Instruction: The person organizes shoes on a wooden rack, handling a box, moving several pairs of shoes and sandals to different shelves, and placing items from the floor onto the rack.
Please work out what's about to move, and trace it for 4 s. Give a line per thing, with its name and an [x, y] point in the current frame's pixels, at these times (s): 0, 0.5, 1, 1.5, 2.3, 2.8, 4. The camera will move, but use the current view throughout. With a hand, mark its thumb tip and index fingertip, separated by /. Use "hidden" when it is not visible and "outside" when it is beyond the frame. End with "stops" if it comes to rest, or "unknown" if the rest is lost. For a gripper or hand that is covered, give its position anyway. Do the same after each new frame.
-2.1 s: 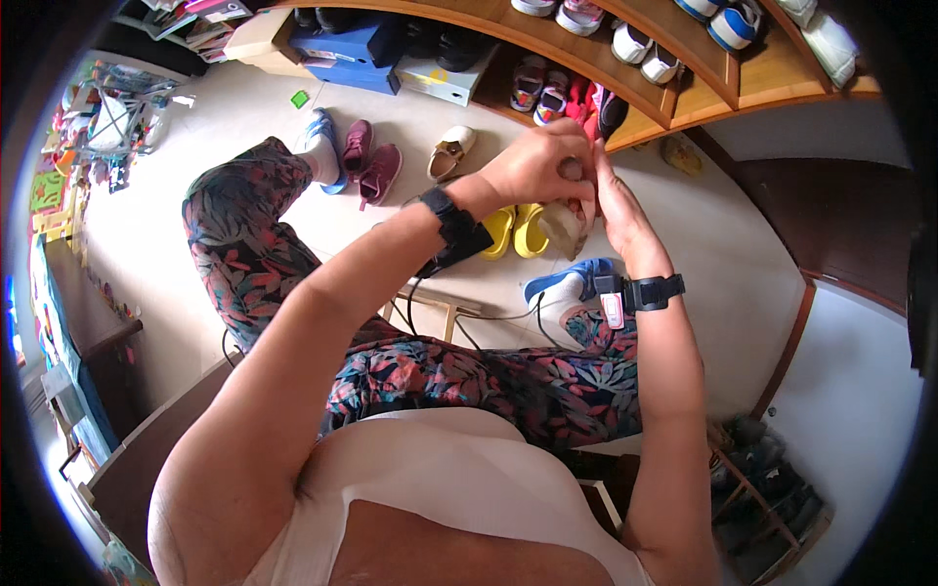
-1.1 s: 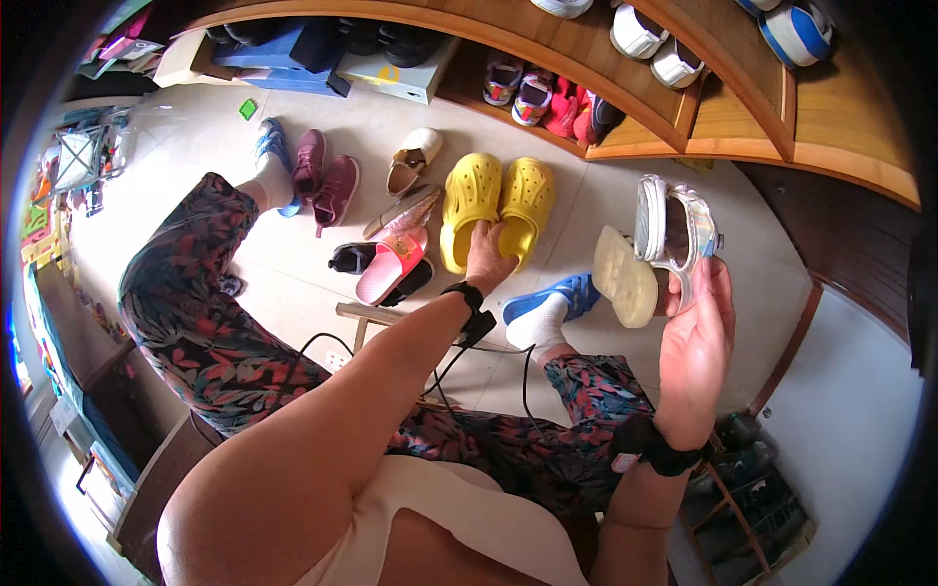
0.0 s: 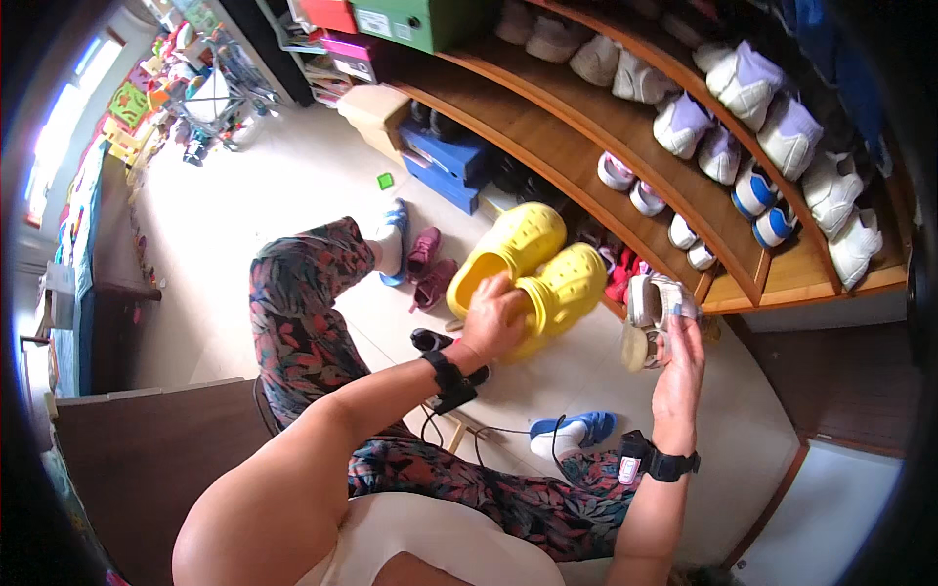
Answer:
pair of yellow clogs: [531, 278] [441, 105] [451, 90] [457, 89] [471, 89] stops
pair of silver-white sandals: [654, 318] [605, 288] [593, 280] [588, 305] [578, 330] [556, 380] [580, 340]
left hand: [525, 311]/[526, 297] [456, 107]/[453, 93] [463, 106]/[450, 77] [450, 214]/[439, 195] [579, 362]/[603, 335] [568, 386]/[588, 358] [552, 240]/[550, 236]
right hand: [680, 314]/[671, 309] [621, 280]/[616, 284] [604, 278]/[600, 277] [594, 300]/[591, 310] [582, 361]/[582, 355] [571, 384]/[568, 373] [579, 377]/[588, 370]

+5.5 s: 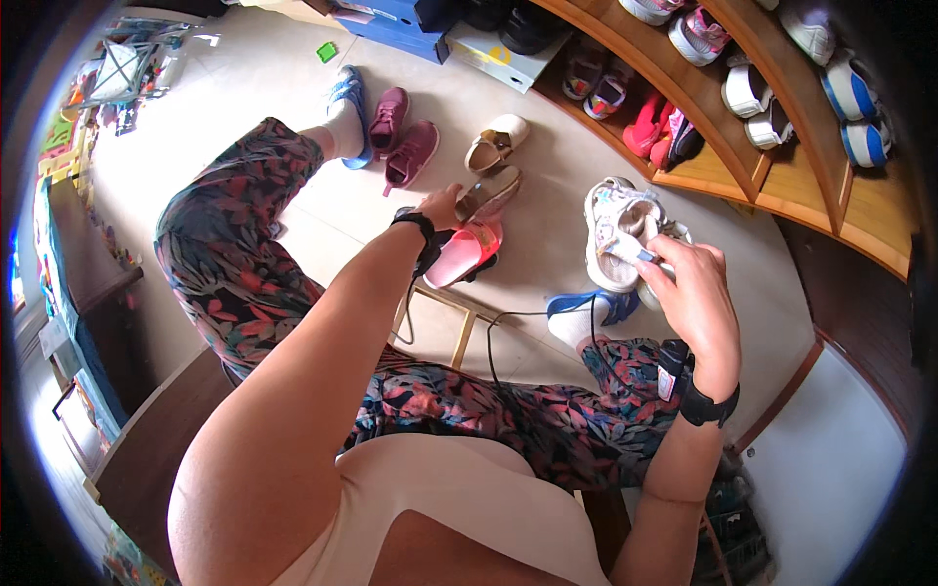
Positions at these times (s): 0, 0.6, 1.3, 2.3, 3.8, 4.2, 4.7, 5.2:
pair of silver-white sandals: [630, 234] [633, 240] [639, 243] [637, 245] [554, 220] [518, 211] [518, 221] [518, 221]
maroon sneaker: [387, 119] [387, 119] [387, 119] [387, 119] [387, 119] [387, 119] [398, 121] [519, 95]
maroon sneaker: [412, 154] [412, 154] [412, 154] [412, 154] [412, 154] [412, 154] [437, 117] [650, 106]
pink slide slipper: [465, 252] [482, 236] [547, 251] stops
pink glittery shoe: [490, 195] [501, 264] [549, 283] stops
small dark navy shoe: [421, 227] [421, 227] [421, 227] [448, 228] hidden hidden hidden hidden
small dark navy shoe: hidden hidden [432, 223] [466, 261] hidden hidden hidden hidden
left hand: [463, 213]/[464, 183] [471, 269]/[486, 257] [440, 236]/[447, 227] [431, 263]/[443, 265] [396, 173]/[398, 154] [392, 175]/[395, 157] [423, 168]/[417, 165] [629, 100]/[634, 91]
right hand: [644, 261]/[654, 252] [656, 269]/[665, 267] [661, 274]/[670, 268] [658, 273]/[664, 262] [560, 242]/[568, 234] [472, 223]/[466, 209] [453, 183]/[452, 180] [649, 125]/[662, 115]

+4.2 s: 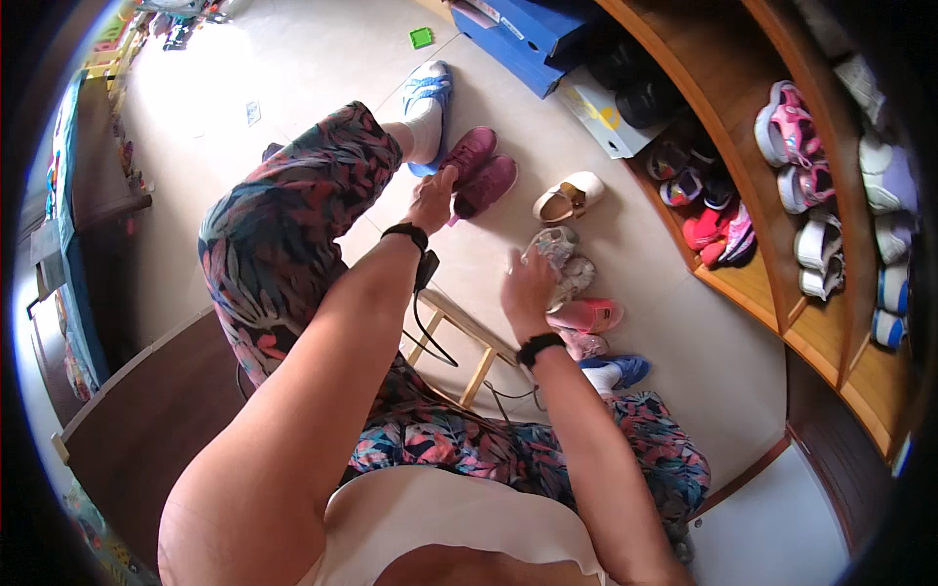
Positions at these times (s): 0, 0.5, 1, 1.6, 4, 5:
pair of silver-white sandals: [558, 262] [556, 273] [556, 273] [556, 273] [678, 25] [644, 41]
maroon sneaker: [467, 152] [492, 162] [601, 172] [747, 209] stops
maroon sneaker: [487, 185] [526, 177] [721, 222] [717, 222] hidden [776, 253]
left hand: [444, 191]/[454, 173] [490, 203]/[485, 198] [702, 198]/[709, 191] [620, 204]/[641, 193] outside [537, 227]/[571, 208]
right hand: [516, 267]/[514, 251] [515, 227]/[516, 225] [710, 225]/[724, 220] [691, 236]/[707, 227] [717, 50]/[728, 46] [622, 282]/[633, 276]

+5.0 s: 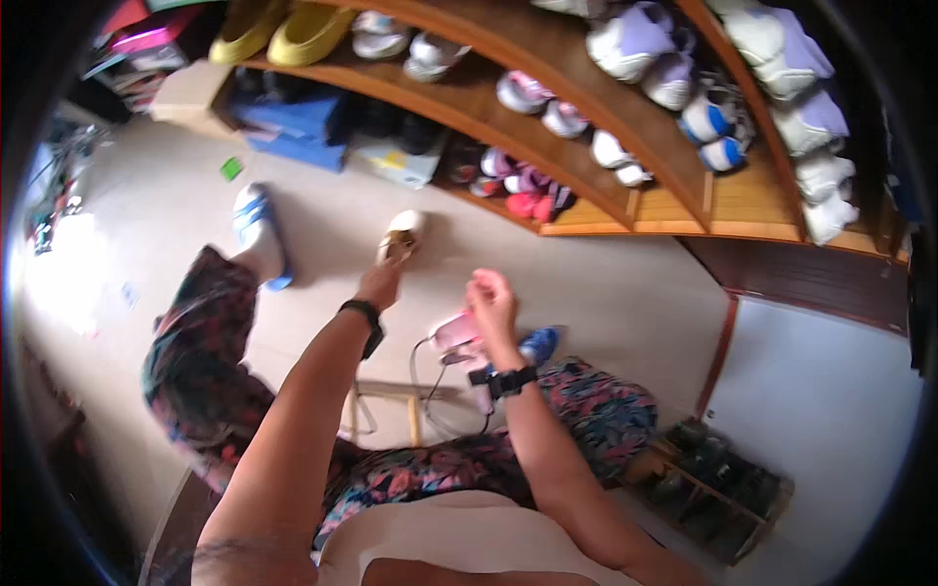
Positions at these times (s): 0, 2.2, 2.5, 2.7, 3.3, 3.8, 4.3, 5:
cream and brown strap shoe: [400, 239] hidden hidden hidden [486, 70] stops
pink slide slipper: [454, 331] [434, 310] [411, 250] [430, 255] [423, 259] [480, 294] [373, 447] [261, 414]
pink glittery shoe: [463, 355] [451, 333] [448, 252] [472, 249] [464, 233] [598, 266] [451, 521] [328, 351]
left hand: [389, 277]/[408, 245] [473, 326]/[479, 305] [420, 277]/[425, 265] [390, 266]/[392, 260] [392, 275]/[375, 248] [477, 275]/[450, 210] [347, 324]/[388, 277] [263, 345]/[273, 295]
right hand: [472, 278]/[479, 268] [475, 319]/[468, 316] [433, 278]/[438, 266] [425, 272]/[435, 264] [445, 253]/[453, 242] [502, 256]/[532, 237] [372, 429]/[383, 332] [354, 308]/[354, 248]

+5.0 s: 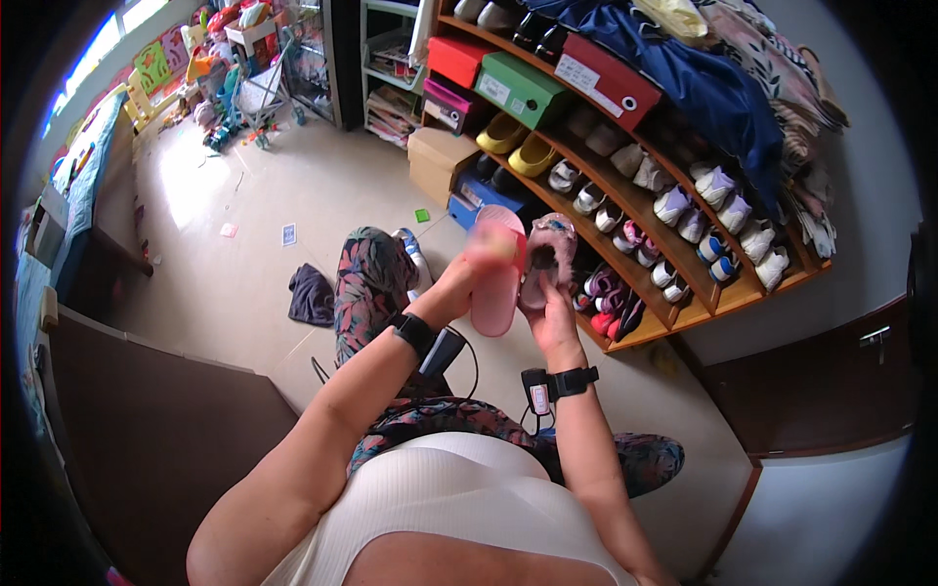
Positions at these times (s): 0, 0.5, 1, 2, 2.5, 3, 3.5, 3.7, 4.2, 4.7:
pink slide slipper: [495, 270] [478, 250] [452, 220] [429, 135] stops
pink glittery shoe: [548, 255] [528, 243] [500, 249] [454, 149] stops
dark grey cloth: [311, 296] [311, 296] [311, 296] [311, 296] [311, 296] [320, 293] [340, 218] [362, 148] [507, 238] [541, 150]
left hand: [504, 254]/[512, 245] [473, 276]/[473, 270] [454, 248]/[455, 240] [419, 153]/[414, 148] [375, 187]/[375, 187] [336, 302]/[314, 311] [320, 210]/[325, 211] [344, 138]/[356, 139] [501, 202]/[506, 206] [550, 129]/[532, 103]
right hand: [541, 271]/[544, 255] [503, 258]/[521, 247] [495, 263]/[492, 261] [445, 167]/[443, 168] [454, 214]/[448, 213] [489, 286]/[484, 288] [465, 245]/[458, 243] [486, 240]/[478, 237] [539, 217]/[538, 217] [597, 136]/[609, 130]

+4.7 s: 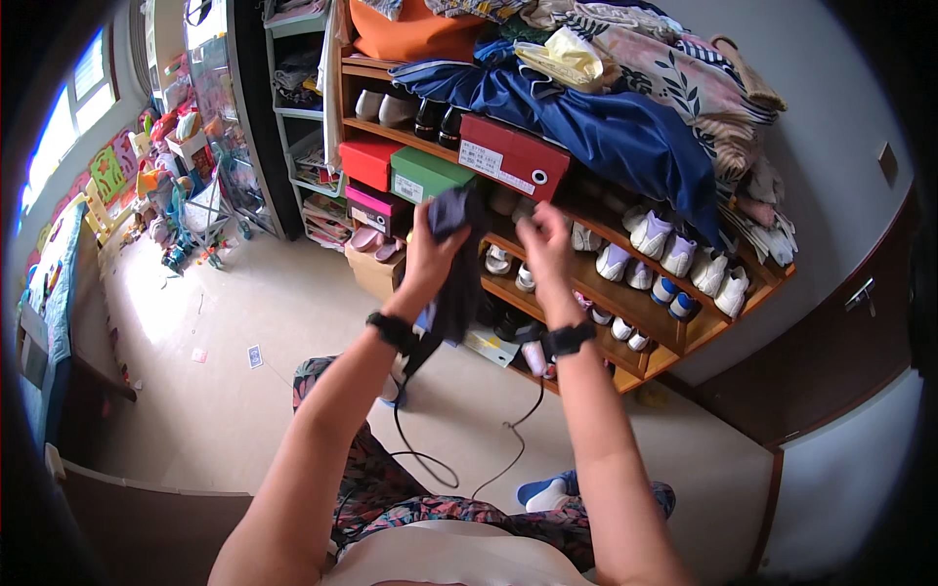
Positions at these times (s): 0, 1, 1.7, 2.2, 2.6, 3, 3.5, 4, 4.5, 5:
dark grey cloth: [457, 256] [418, 150] [464, 162] [425, 166] [533, 204] [452, 206] [455, 215] [534, 240] [395, 293] [417, 247]
dark red shoebox: [511, 157] [497, 179] [519, 185] [492, 171] [516, 191] [504, 203] [506, 206] [495, 202] [489, 199] [505, 174]
left hand: [464, 227]/[442, 202] [419, 102]/[400, 81] [565, 176]/[565, 147] [436, 116]/[432, 97] [514, 196]/[549, 170] [459, 139]/[471, 120] [460, 156]/[456, 130] [535, 196]/[563, 180] [400, 232]/[426, 209] [435, 206]/[426, 173]
right hand: [515, 219]/[529, 207] [530, 185]/[560, 188] [501, 197]/[539, 183] [509, 189]/[546, 181] [540, 222]/[553, 210] [506, 265]/[531, 239] [504, 276]/[527, 246] [506, 275]/[526, 250] [519, 253]/[531, 232] [556, 183]/[544, 178]

